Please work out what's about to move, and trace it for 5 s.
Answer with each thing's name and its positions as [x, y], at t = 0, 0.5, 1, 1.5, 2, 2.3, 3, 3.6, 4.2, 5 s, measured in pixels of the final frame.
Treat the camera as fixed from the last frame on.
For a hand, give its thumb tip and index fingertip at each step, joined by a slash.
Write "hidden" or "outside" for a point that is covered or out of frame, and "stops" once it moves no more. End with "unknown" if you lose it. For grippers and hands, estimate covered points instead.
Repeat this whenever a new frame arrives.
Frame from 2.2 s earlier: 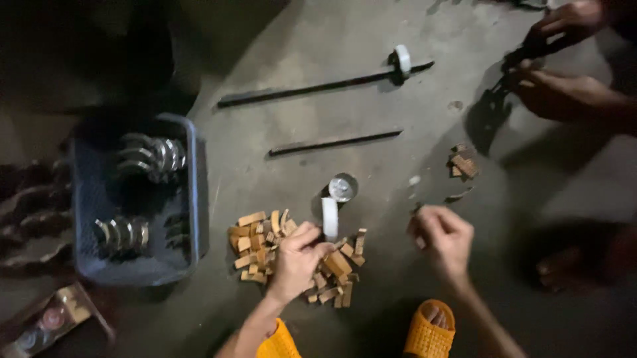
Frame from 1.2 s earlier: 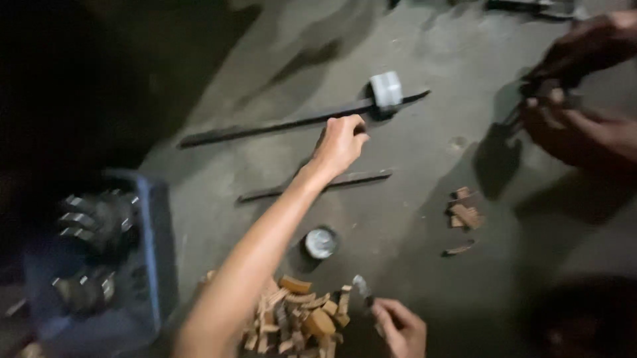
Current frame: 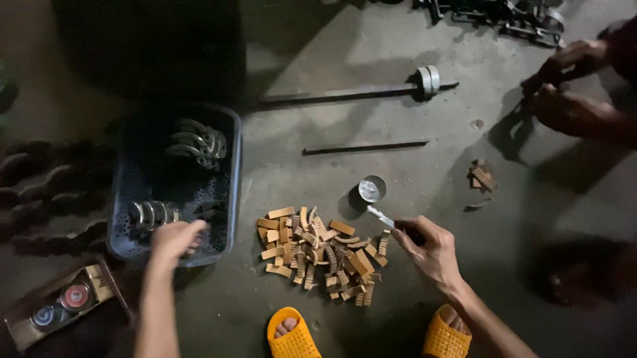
metal glue spatula: [386, 220] [406, 224] [387, 261] [395, 265] [398, 260] [401, 257] [454, 205] [411, 258] [453, 256] [417, 217]
curved metal brake shoe: hidden [330, 242] [387, 245] [381, 241] [390, 248] [391, 257] [380, 233] [400, 90] [415, 85] [415, 85]
brown woven brake lining: [483, 178] [483, 178] [483, 178] [483, 178] [483, 178] [483, 178] [483, 178] [483, 178] [480, 193] [378, 201]
left hand: [201, 227]/[196, 233] [323, 269]/[330, 252] [381, 285]/[380, 260] [378, 280]/[375, 264] [378, 285]/[372, 270] [376, 292]/[373, 279] [359, 271]/[364, 255] [391, 110]/[388, 105] [457, 186]/[462, 182] [365, 223]/[358, 207]
right hand: [392, 229]/[395, 226] [420, 243]/[416, 232] [405, 271]/[404, 278] [418, 275]/[418, 273] [417, 270]/[416, 269] [417, 268]/[413, 267] [461, 222]/[452, 227] [416, 270]/[408, 271] [453, 266]/[445, 264] [428, 233]/[418, 236]

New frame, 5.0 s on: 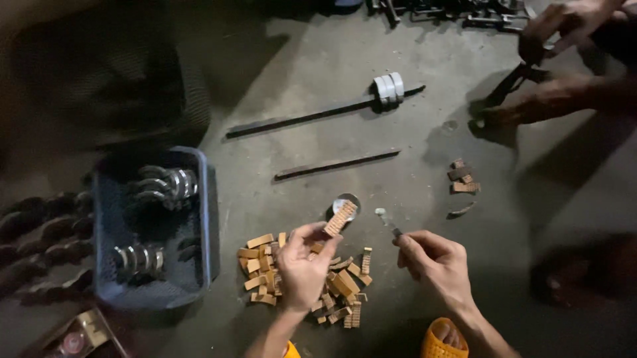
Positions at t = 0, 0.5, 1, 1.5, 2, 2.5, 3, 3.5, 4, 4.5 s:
metal glue spatula: [390, 226] [369, 235] [373, 230] [378, 220] [372, 205] [357, 244] [368, 238] [377, 244] hidden hidden
brown woven brake lining: [340, 218] [345, 242] [353, 245] [348, 268] [355, 247] [342, 238] [346, 240] [318, 196] [353, 76] [357, 63]
left hand: [337, 239]/[327, 224] [348, 261]/[334, 249] [355, 263]/[340, 255] [344, 252]/[351, 230] [355, 264]/[346, 245] [344, 258]/[333, 245] [343, 259]/[331, 249] [311, 213]/[305, 203] [346, 86]/[339, 77] [311, 143]/[317, 130]
right hand: [402, 241]/[395, 245] [386, 250]/[381, 253] [387, 247]/[385, 244] [388, 247]/[381, 231] [377, 231]/[374, 225] [369, 256]/[364, 261] [379, 250]/[375, 247] [386, 261]/[382, 267] [367, 296]/[369, 303] unknown

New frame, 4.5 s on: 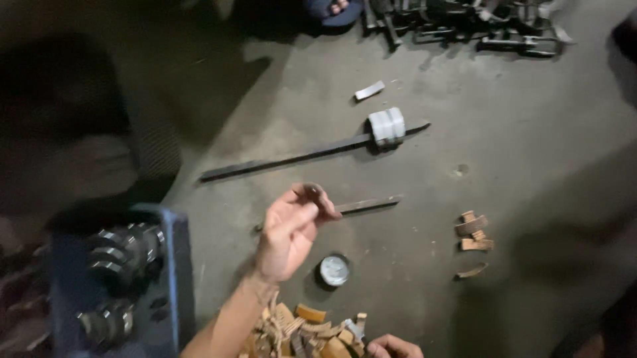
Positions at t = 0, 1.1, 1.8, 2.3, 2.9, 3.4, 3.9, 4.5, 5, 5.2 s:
metal glue spatula: hidden [360, 340] [364, 349] outside [337, 335] [408, 316] [376, 346] outside [352, 337] [342, 348]
brown woven brake lining: [471, 271] [471, 271] [471, 271] [471, 271] [473, 255] [368, 323] outside outside outside outside
left hand: [313, 210]/[321, 191] outside outside [268, 308]/[259, 322] [448, 263]/[454, 254] [349, 313]/[354, 304] [298, 347]/[299, 321] outside outside outside

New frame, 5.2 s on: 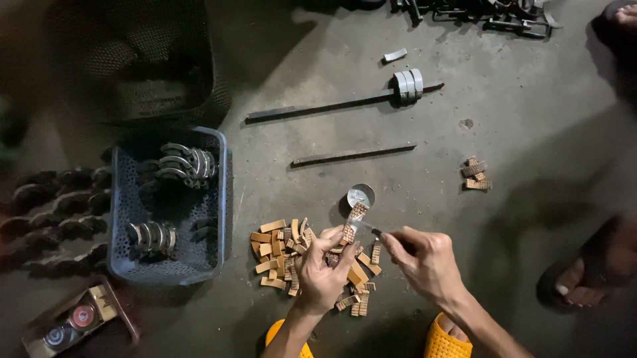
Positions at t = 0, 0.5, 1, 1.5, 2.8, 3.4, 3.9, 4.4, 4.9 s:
metal glue spatula: [370, 229] [403, 198] [374, 199] [371, 205] [373, 197] [374, 208] [381, 193] [345, 202] [373, 185]
brown woven brake lining: [353, 223] [322, 192] [312, 185] [312, 185] [332, 194] [344, 203] [350, 212] [354, 236] [351, 212]
left hand: [355, 247]/[339, 241] [322, 201]/[315, 197] [356, 214]/[339, 171] [361, 210]/[352, 174] [332, 214]/[322, 208] [347, 227]/[335, 221] [350, 232]/[337, 227] [350, 225]/[356, 207] [350, 233]/[339, 219]
right hand: [384, 241]/[382, 238] [410, 212]/[406, 215] [390, 205]/[390, 206] [386, 207]/[387, 210] [383, 211]/[377, 213] [388, 223]/[385, 225] [392, 210]/[389, 204] [362, 222]/[356, 212] [383, 208]/[376, 202]

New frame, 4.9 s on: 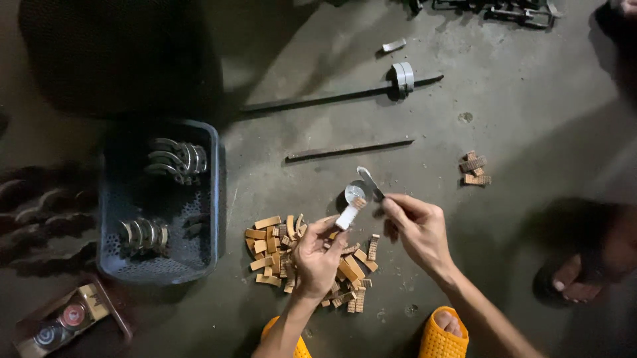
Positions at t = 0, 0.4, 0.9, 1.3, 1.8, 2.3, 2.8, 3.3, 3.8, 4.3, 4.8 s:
metal glue spatula: [372, 186] [367, 212] [370, 211] [383, 223] [354, 261] [368, 261] [376, 264] [390, 239] [367, 213] [363, 208] [365, 205]
brown woven brake lining: [350, 214] [340, 210] [350, 216] [328, 217] [423, 123] [455, 103] stops
brown woven brake lining: [477, 180] [477, 180] [477, 180] [477, 180] [477, 180] [477, 180] [424, 192] [361, 206] [331, 204] [335, 210] [342, 214]
dark brown woven brake lining: [472, 165] [472, 165] [472, 165] [472, 165] [472, 165] [472, 165] [472, 180] stops
left hand: [348, 234]/[338, 220] [344, 233]/[332, 223] [350, 236]/[334, 230] [322, 237]/[311, 223] [415, 130]/[413, 122] [449, 146]/[457, 139] [450, 183]/[452, 179] [352, 212]/[352, 192] [335, 228]/[320, 219] [337, 231]/[322, 226] [342, 235]/[328, 230]
right hand: [383, 209]/[375, 204] [379, 227]/[373, 227] [380, 224]/[377, 219] [391, 237]/[391, 231] [360, 271]/[362, 263] [370, 268]/[370, 260] [374, 268]/[374, 262] [397, 255]/[399, 245] [380, 232]/[371, 229] [374, 229]/[371, 226] [379, 218]/[376, 212]

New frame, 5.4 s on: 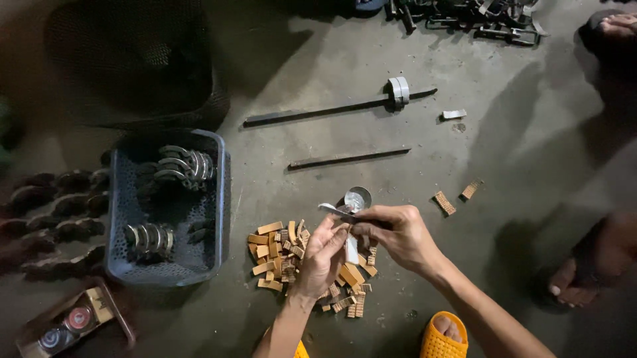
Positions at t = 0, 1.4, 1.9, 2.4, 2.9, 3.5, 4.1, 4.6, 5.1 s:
metal glue spatula: [340, 213] [355, 219] [371, 223] [344, 271] [351, 266] [359, 271] [386, 269] [398, 209] [380, 212]
brown woven brake lining: [351, 247] [343, 219] [327, 212] [432, 133] [449, 121] stops
brown woven brake lining: [445, 203] [445, 203] [445, 203] [445, 203] [445, 203] [419, 218] [379, 214] [351, 203] [356, 208]
left hand: [346, 231]/[353, 212] [344, 240]/[330, 234] [320, 232]/[310, 220] [418, 141]/[417, 134] [408, 131]/[401, 122] [415, 198]/[415, 196] [385, 208]/[384, 196] [354, 225]/[340, 212] [359, 234]/[345, 225]
right hand: [357, 231]/[349, 220] [370, 232]/[367, 230] [382, 237]/[381, 234] [350, 279]/[348, 269] [357, 273]/[357, 267] [363, 279]/[364, 272] [391, 277]/[391, 267] [411, 228]/[402, 227] [397, 226]/[390, 230]

